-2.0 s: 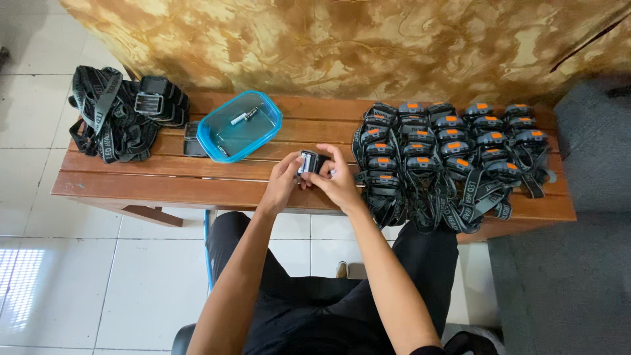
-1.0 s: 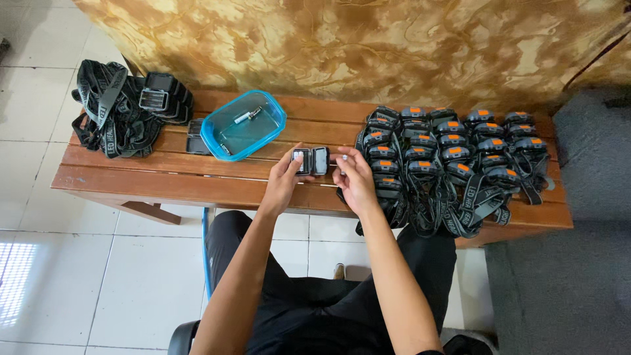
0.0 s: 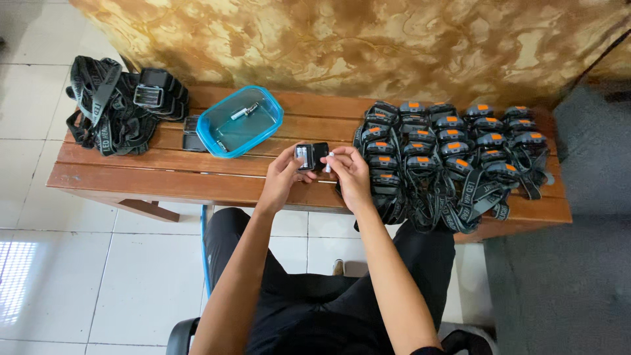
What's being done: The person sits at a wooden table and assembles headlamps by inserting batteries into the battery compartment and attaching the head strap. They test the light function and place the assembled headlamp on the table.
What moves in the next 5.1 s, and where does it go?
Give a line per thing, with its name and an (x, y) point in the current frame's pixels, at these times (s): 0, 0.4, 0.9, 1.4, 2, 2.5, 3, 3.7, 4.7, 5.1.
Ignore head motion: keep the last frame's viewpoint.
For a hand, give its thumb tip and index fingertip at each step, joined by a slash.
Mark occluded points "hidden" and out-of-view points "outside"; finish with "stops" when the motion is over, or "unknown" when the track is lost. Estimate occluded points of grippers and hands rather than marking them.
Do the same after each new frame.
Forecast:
small white battery: (329, 162) (333, 158) (314, 157) (311, 155) hidden hidden hidden hidden hidden hidden
left hand: (302, 159)/(305, 143) (311, 171)/(303, 142) (312, 171)/(308, 139) (310, 171)/(306, 146) (312, 169)/(306, 145) (312, 163)/(309, 142) (295, 155)/(300, 144) (300, 157)/(306, 144) (321, 166)/(310, 143) (319, 166)/(308, 151)
right hand: (329, 158)/(333, 149) (334, 153)/(338, 147) (317, 155)/(317, 148) (315, 155)/(313, 144) (317, 159)/(317, 147) (324, 155)/(322, 147) (326, 153)/(328, 147) (319, 154)/(321, 147) (322, 154)/(325, 136) (321, 153)/(327, 138)

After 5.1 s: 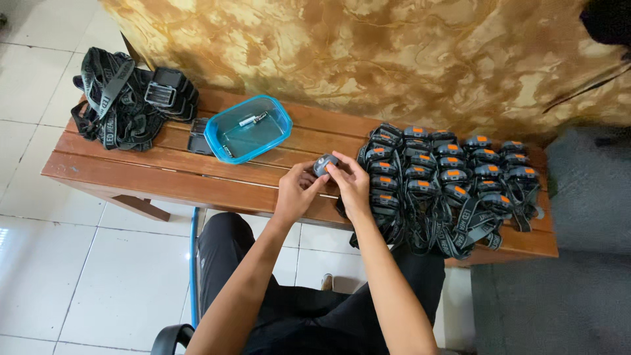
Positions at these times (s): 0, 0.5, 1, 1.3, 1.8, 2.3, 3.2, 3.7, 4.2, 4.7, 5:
left hand: (326, 178)/(317, 162) (319, 171)/(319, 163) (320, 175)/(319, 162) (323, 178)/(322, 167) (324, 180)/(323, 169) (324, 180)/(322, 169) (325, 180)/(324, 170) (318, 173)/(321, 165) (308, 158)/(317, 168) (305, 162)/(308, 170) (314, 164)/(319, 164)
right hand: (329, 166)/(336, 152) (324, 163)/(330, 152) (326, 171)/(329, 156) (330, 170)/(333, 162) (329, 171)/(332, 164) (330, 170)/(333, 166) (331, 170)/(333, 165) (326, 169)/(331, 159) (331, 172)/(334, 159) (326, 173)/(330, 165) (336, 172)/(338, 168)

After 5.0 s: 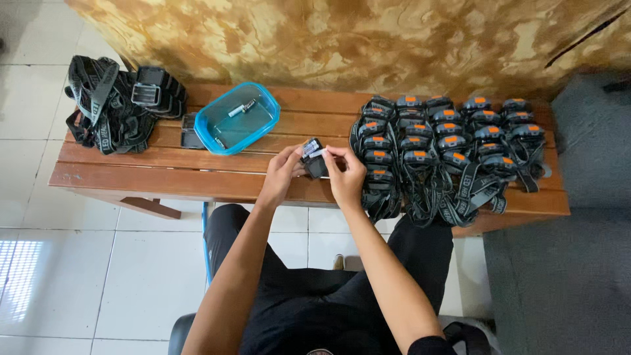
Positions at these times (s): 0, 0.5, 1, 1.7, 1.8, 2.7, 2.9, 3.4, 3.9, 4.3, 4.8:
left hand: (303, 147)/(308, 146) (294, 143)/(303, 144) (297, 147)/(307, 147) (303, 151)/(308, 144) (304, 151)/(309, 142) (309, 162)/(301, 135) (312, 163)/(303, 138) (310, 156)/(301, 145) (201, 151)/(204, 157) (96, 142)/(91, 134) (101, 133)/(96, 130)
right hand: (324, 152)/(326, 148) (307, 158)/(308, 143) (309, 164)/(320, 145) (316, 152)/(315, 145) (316, 154)/(315, 146) (312, 156)/(310, 145) (313, 153)/(310, 145) (311, 157)/(312, 148) (309, 160)/(317, 146) (314, 161)/(318, 150) (315, 159)/(319, 150)

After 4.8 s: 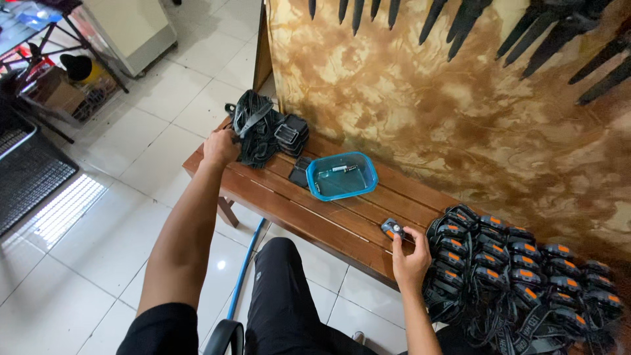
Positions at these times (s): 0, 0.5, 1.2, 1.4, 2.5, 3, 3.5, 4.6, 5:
black and gray head strap: (238, 133) (230, 45) (380, 261) (384, 273) (395, 282) (393, 317) (396, 314) (398, 314) (395, 321)
left hand: (240, 144)/(236, 140) (228, 28)/(229, 28) (400, 234)/(395, 247) (390, 251)/(388, 261) (355, 264)/(357, 243) (401, 335)/(424, 304) (411, 342)/(414, 305) (416, 334)/(416, 308) (413, 342)/(414, 313)
right hand: (397, 235)/(405, 230) (400, 239)/(406, 233) (384, 262)/(394, 232) (417, 263)/(405, 258) (427, 322)/(433, 308) (420, 317)/(420, 324) (416, 325)/(413, 312) (424, 324)/(417, 305) (412, 332)/(412, 321)

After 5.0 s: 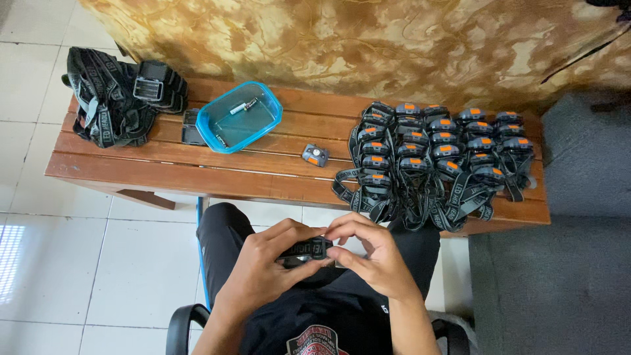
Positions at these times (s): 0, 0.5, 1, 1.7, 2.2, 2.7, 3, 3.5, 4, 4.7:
black and gray head strap: (308, 249) (314, 258) (315, 251) (330, 210) (330, 218) (318, 217) (311, 220) (300, 254) (323, 229) (324, 214)
left hand: (328, 262)/(323, 234) (323, 274)/(317, 243) (320, 267)/(311, 242) (312, 218)/(308, 195) (320, 229)/(320, 205) (314, 221)/(315, 196) (249, 218)/(260, 200) (279, 253)/(259, 255) (293, 211)/(276, 238) (295, 213)/(289, 193)
right hand: (328, 252)/(326, 241) (358, 249)/(357, 253) (354, 252)/(361, 254) (389, 208)/(391, 220) (365, 223)/(368, 235) (318, 241)/(320, 226) (352, 233)/(361, 223) (312, 279)/(338, 263) (344, 207)/(371, 231) (352, 210)/(349, 212)

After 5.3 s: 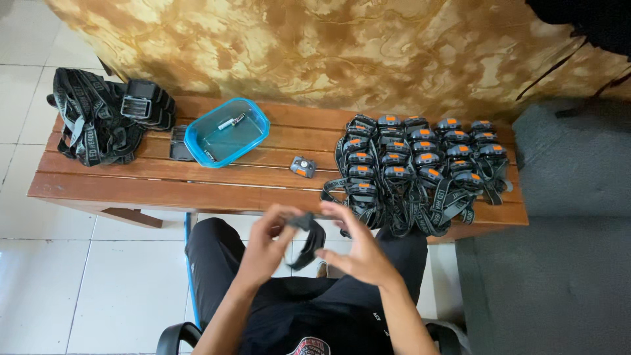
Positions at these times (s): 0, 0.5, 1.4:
black and gray head strap: (308, 239) (315, 242) (299, 216)
left hand: (299, 225)/(303, 214) (300, 244)/(299, 228) (259, 206)/(264, 189)
right hand: (316, 255)/(322, 204) (334, 245)/(307, 223) (334, 234)/(339, 217)

